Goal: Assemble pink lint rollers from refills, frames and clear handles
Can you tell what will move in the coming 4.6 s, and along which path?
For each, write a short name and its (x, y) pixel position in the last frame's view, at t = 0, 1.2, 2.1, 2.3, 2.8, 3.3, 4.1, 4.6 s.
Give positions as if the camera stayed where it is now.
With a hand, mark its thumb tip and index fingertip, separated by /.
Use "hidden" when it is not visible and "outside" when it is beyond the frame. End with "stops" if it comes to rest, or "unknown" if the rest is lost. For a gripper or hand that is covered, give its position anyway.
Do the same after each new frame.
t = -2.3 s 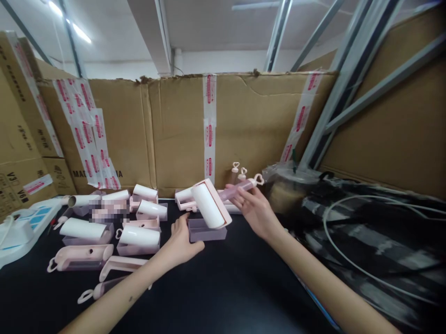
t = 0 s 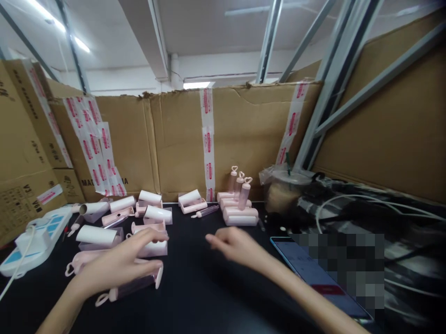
pink roller frame: (143, 265) (206, 251) (205, 245) (203, 244) (203, 244) (203, 247) (211, 232) (208, 234)
clear handle with heart loop: (131, 287) (195, 262) (195, 261) (194, 261) (194, 261) (198, 263) (191, 240) (192, 242)
white refill roll: (153, 248) (205, 224) (205, 218) stops
clear purple roller cover: hidden (207, 235) (204, 221) stops
left hand: (158, 262)/(169, 238) (203, 268)/(201, 242) (193, 248)/(194, 237) (185, 236)/(182, 241) (191, 246)/(191, 239) (191, 265)/(200, 258) (194, 246)/(195, 238) (192, 249)/(193, 238)
right hand: (212, 234)/(218, 250) (219, 230)/(218, 230) (253, 258)/(245, 264) (237, 213)/(244, 241) (225, 215)/(218, 215) (215, 250)/(207, 248) (212, 233)/(202, 223) (207, 240)/(200, 224)

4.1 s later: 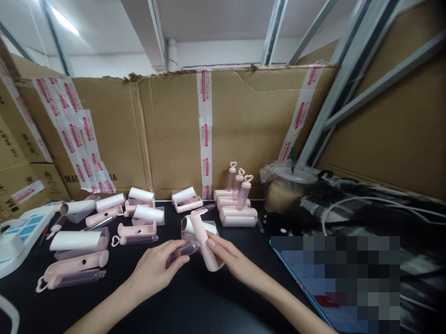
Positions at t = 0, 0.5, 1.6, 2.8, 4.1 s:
pink roller frame: (205, 241) (201, 242) (187, 261) (195, 271) (195, 271)
clear handle with heart loop: (181, 250) (183, 252) (161, 289) stops
white refill roll: (195, 226) (195, 226) (194, 225) (174, 253) (169, 242)
small pink end cap: hidden hidden hidden (194, 213) (154, 221)
left hand: (185, 257)/(187, 245) (183, 259)/(184, 245) (177, 265)/(168, 276) (184, 247)/(174, 235) (157, 224)/(160, 216)
right hand: (206, 242)/(195, 228) (200, 250)/(193, 229) (196, 232)/(193, 215) (192, 213)/(188, 201) (195, 223)/(202, 227)

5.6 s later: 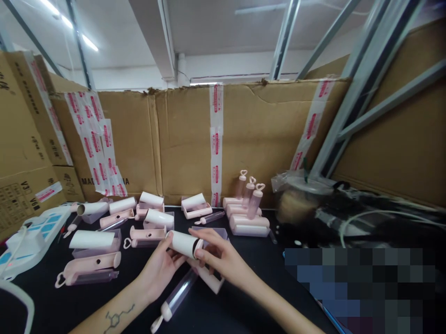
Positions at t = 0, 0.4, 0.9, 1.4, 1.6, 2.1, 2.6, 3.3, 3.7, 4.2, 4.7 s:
pink roller frame: (208, 276) (208, 276) (204, 268) (205, 259) (195, 248) (190, 265) (192, 270) (196, 277) (186, 263) (188, 266) (190, 268)
clear handle with heart loop: (178, 296) (178, 296) (178, 296) (188, 277) (183, 277) (183, 297) (190, 298) (191, 309) (185, 301) (187, 302) (196, 302)
white refill roll: (185, 244) (185, 244) (203, 232) (211, 234) (200, 234) (192, 250) (190, 252) (193, 259) (185, 248) (186, 251) (193, 254)
small pink end cap: (199, 249) (199, 253) (229, 239) (224, 247) (221, 250) (216, 257) (211, 254) (213, 261) (206, 250) (205, 254) hidden
left hand: (173, 234)/(178, 233) (174, 234)/(179, 232) (188, 264)/(177, 230) (199, 275)/(180, 231) (199, 267)/(174, 230) (175, 234)/(177, 228) (184, 240)/(187, 244) (187, 245)/(190, 251) (181, 240)/(178, 239) (181, 239)/(185, 243) (177, 232)/(194, 244)
right hand: (197, 252)/(190, 231) (195, 259)/(191, 226) (220, 236)/(210, 220) (227, 224)/(217, 223) (214, 235)/(208, 224) (206, 268)/(196, 237) unknown

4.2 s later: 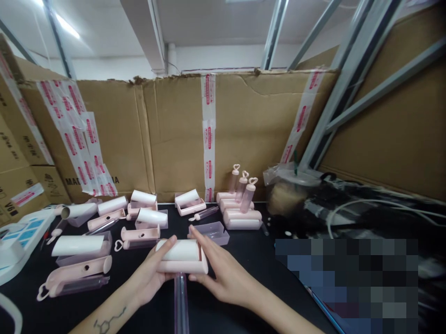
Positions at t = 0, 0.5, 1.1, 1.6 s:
pink roller frame: (182, 266) (185, 269) (213, 218) (209, 234)
clear handle with heart loop: (181, 304) (191, 304) (241, 200) (214, 209)
white refill roll: (180, 250) (187, 253) (210, 231) (208, 247)
clear purple roller cover: (212, 234) (212, 234) (206, 240) (209, 260)
left hand: (174, 238)/(179, 241) (170, 231)/(188, 242) (203, 252)/(192, 228) (196, 263)/(193, 236)
right hand: (194, 276)/(193, 229) (202, 272)/(188, 252) (218, 227)/(213, 215) (213, 238)/(208, 232)

